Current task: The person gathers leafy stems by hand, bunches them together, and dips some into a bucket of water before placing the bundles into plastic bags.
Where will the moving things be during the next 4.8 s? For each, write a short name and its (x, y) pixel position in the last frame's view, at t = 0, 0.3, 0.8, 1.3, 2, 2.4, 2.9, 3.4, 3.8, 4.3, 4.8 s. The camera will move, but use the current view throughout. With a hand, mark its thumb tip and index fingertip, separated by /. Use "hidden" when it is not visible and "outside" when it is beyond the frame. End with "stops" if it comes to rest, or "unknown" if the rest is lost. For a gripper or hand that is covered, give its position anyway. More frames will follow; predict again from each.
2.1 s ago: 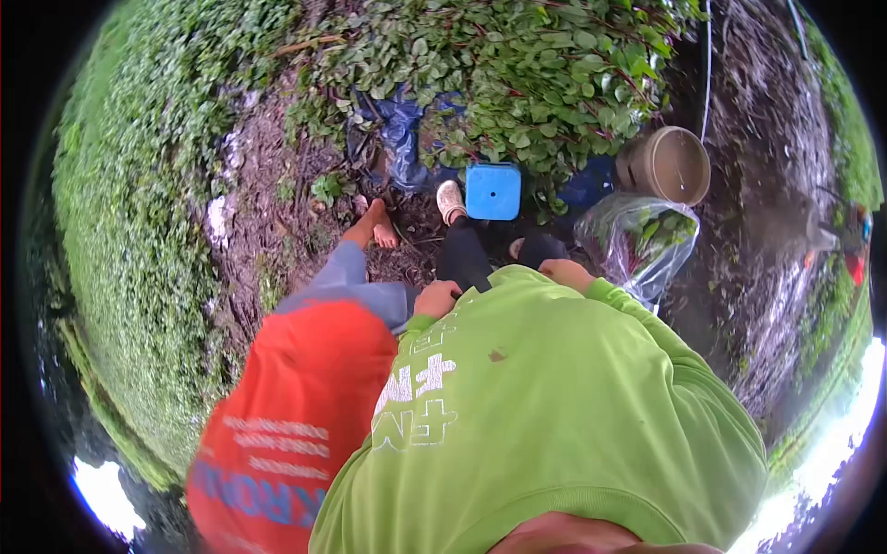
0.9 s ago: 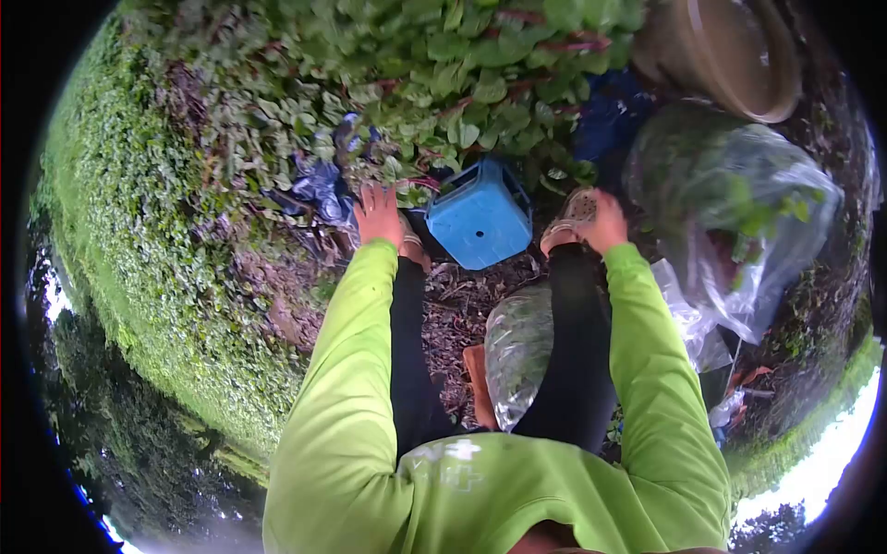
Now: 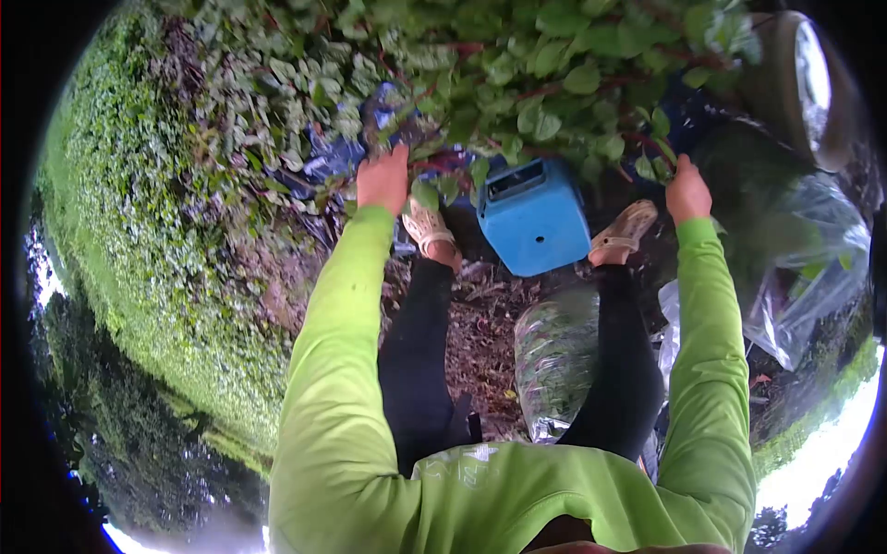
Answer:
bunch of red-stemmed leafy greens: hidden hidden hidden hidden hidden hidden hidden hidden hidden (745, 23) (736, 72)
handful of thick red leafy stems: (430, 161) (402, 62) hidden hidden hidden hidden hidden hidden hidden hidden hidden
sprig with bright green leaves: (651, 147) (754, 155) hidden hidden hidden hidden hidden hidden hidden hidden hidden
left hand: (397, 168)/(398, 159) (255, 49)/(262, 11) unknown
right hand: (677, 173)/(679, 163) (804, 220)/(809, 204) unknown

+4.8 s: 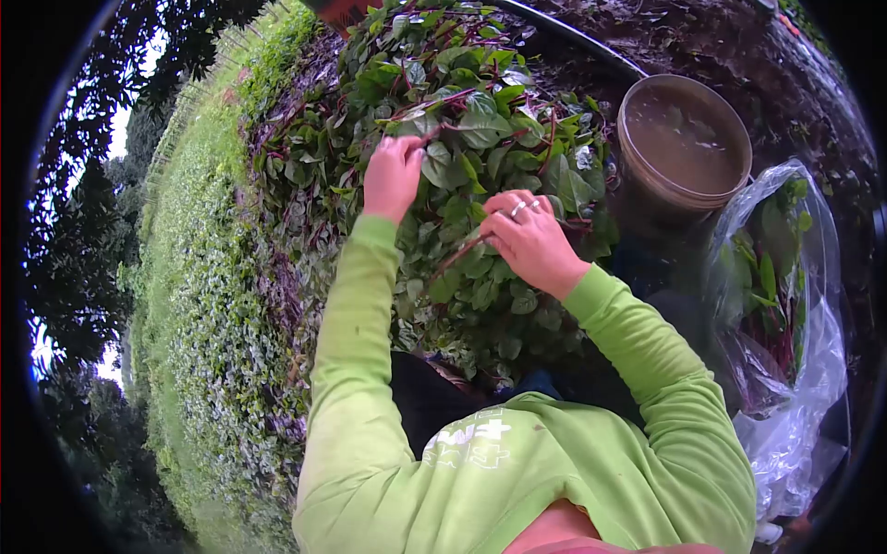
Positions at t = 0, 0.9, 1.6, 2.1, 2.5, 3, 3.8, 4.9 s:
bunch of red-stemmed leafy greens: (488, 238) (484, 272) (492, 271) (523, 239) (507, 234) (505, 215) (509, 237) (509, 233)
left hand: (418, 153)/(415, 140) (485, 232)/(496, 237) (309, 212)/(307, 206) (434, 72)/(443, 62) (407, 190)/(418, 171) (409, 217)/(411, 196) (381, 224)/(373, 216) (485, 172)/(487, 160)
right hand: (493, 239)/(489, 231) (485, 288)/(479, 282) (499, 278)/(495, 276) (527, 239)/(521, 234) (518, 234)/(510, 227) (512, 219)/(505, 211) (515, 240)/(507, 235) (515, 224)/(510, 218)

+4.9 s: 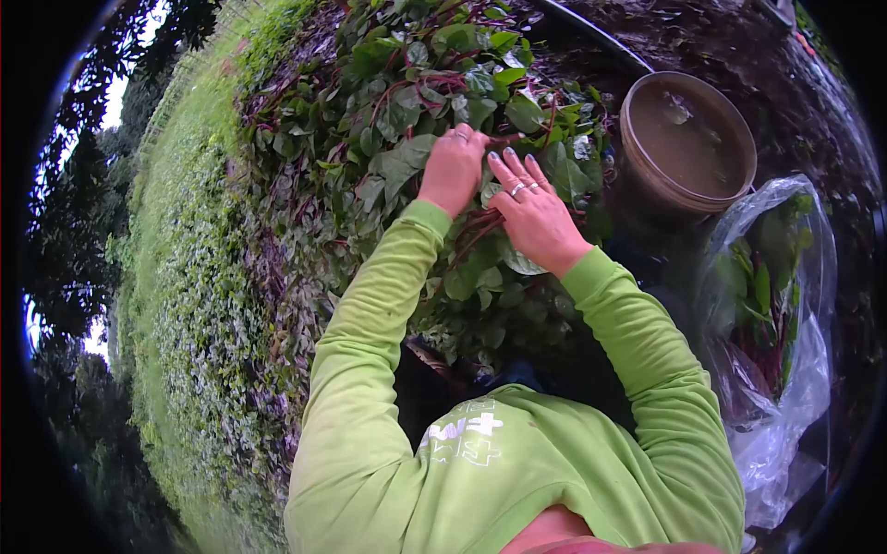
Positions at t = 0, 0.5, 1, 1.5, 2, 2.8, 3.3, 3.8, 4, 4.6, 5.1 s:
bunch of red-stemmed leafy greens: (499, 219) (493, 213) (498, 215) (487, 227) (487, 217) (496, 220) (486, 238) (488, 224) (488, 210) (489, 224) (480, 235)
left hand: (478, 153)/(482, 141) (431, 113)/(440, 105) (393, 97)/(391, 93) (375, 82)/(376, 69) (455, 146)/(449, 137) (488, 122)/(473, 116) (489, 158)/(480, 162) (371, 163)/(359, 136) (477, 144)/(483, 132) (479, 196)/(480, 189) (425, 198)/(423, 169)
right hand: (505, 210)/(500, 203) (503, 202)/(495, 196) (508, 207)/(498, 199) (499, 219)/(489, 211) (498, 205)/(493, 197) (512, 212)/(489, 197) (501, 228)/(483, 214) (498, 217)/(487, 206) (500, 200)/(490, 190) (499, 215)/(490, 196) (492, 227)/(485, 215)

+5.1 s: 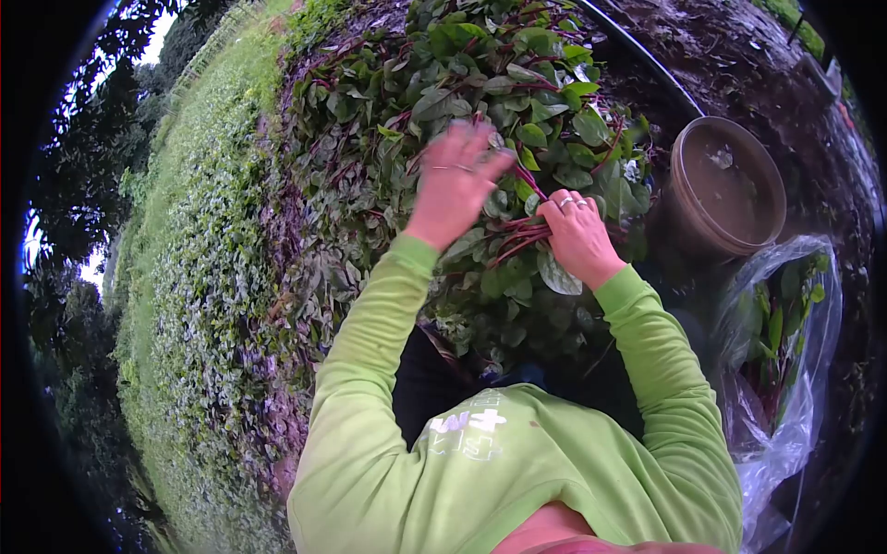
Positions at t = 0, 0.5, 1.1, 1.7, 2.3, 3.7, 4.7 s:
bunch of red-stemmed leafy greens: (538, 230) (568, 211) (570, 219) (566, 242) (565, 239) (569, 274) (554, 245)
left hand: (494, 183)/(499, 154) (527, 103)/(528, 92) (480, 41)/(487, 34) (267, 196)/(255, 191) (458, 93)/(453, 88) (465, 64)/(470, 50) (537, 152)/(528, 121)
right hand: (550, 225)/(546, 213) (579, 208)/(568, 193) (583, 214)/(576, 204) (580, 234)/(574, 223) (577, 233)/(574, 225) (579, 269)/(570, 256) (567, 242)/(558, 227)

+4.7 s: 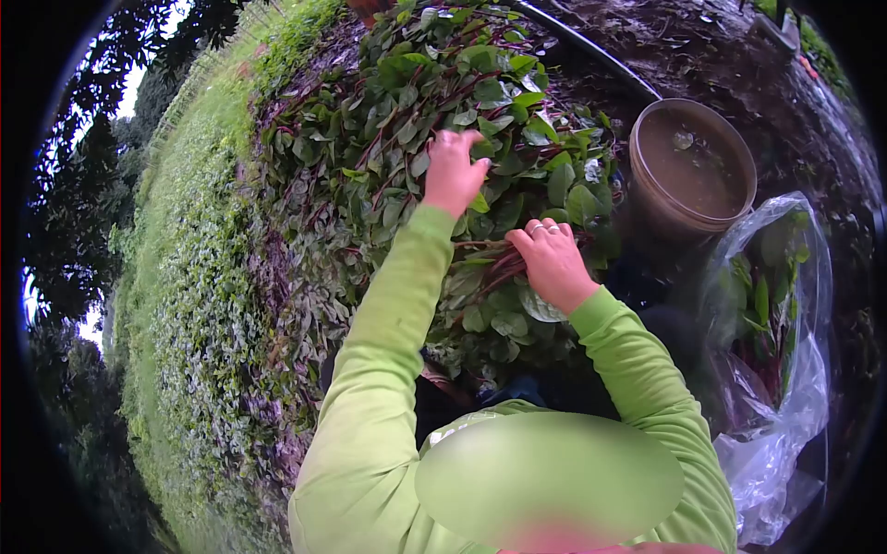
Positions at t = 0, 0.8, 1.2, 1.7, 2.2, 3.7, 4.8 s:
bunch of red-stemmed leafy greens: (516, 258) (505, 261) (489, 252) (482, 254) (480, 254) (505, 247) (508, 272)
left hand: (488, 169)/(476, 140) (399, 240)/(418, 221) (401, 266)/(419, 257) (376, 140)/(377, 129) (387, 154)/(387, 141) (495, 116)/(481, 115) (431, 141)/(431, 123)
right hand: (528, 252)/(517, 239) (513, 249)/(511, 243) (505, 238)/(494, 234) (494, 246)/(486, 241) (491, 247)/(478, 239) (521, 239)/(516, 233) (523, 265)/(518, 259)

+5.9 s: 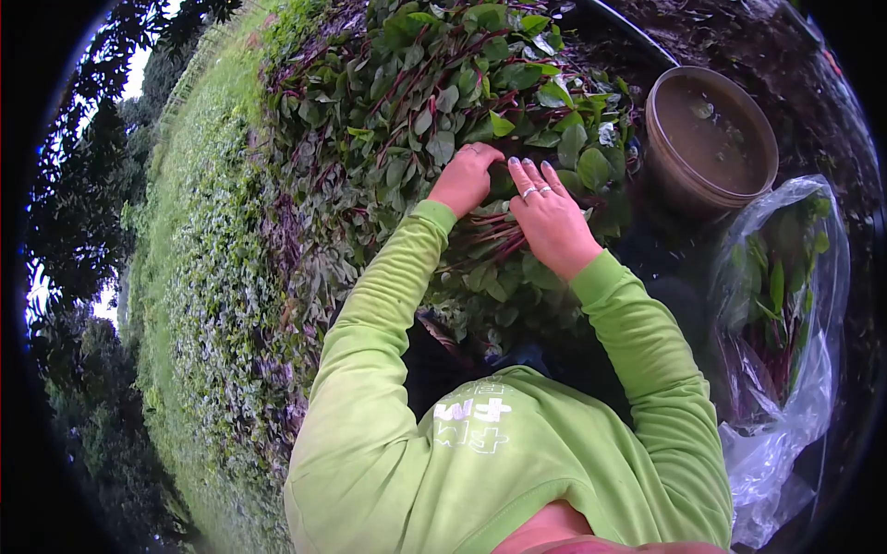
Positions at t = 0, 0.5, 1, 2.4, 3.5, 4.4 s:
bunch of red-stemmed leafy greens: (510, 230) (512, 233) (509, 238) (510, 246) (501, 264) (510, 240)
left hand: (497, 168)/(496, 160) (497, 189)/(504, 182) (428, 129)/(422, 120) (443, 149)/(448, 146) (453, 168)/(462, 155) (498, 169)/(495, 158)
right hand: (525, 212)/(527, 206) (529, 218)/(526, 209) (524, 227)/(519, 219) (520, 230)/(518, 226) (514, 249)/(498, 237) (523, 226)/(519, 220)

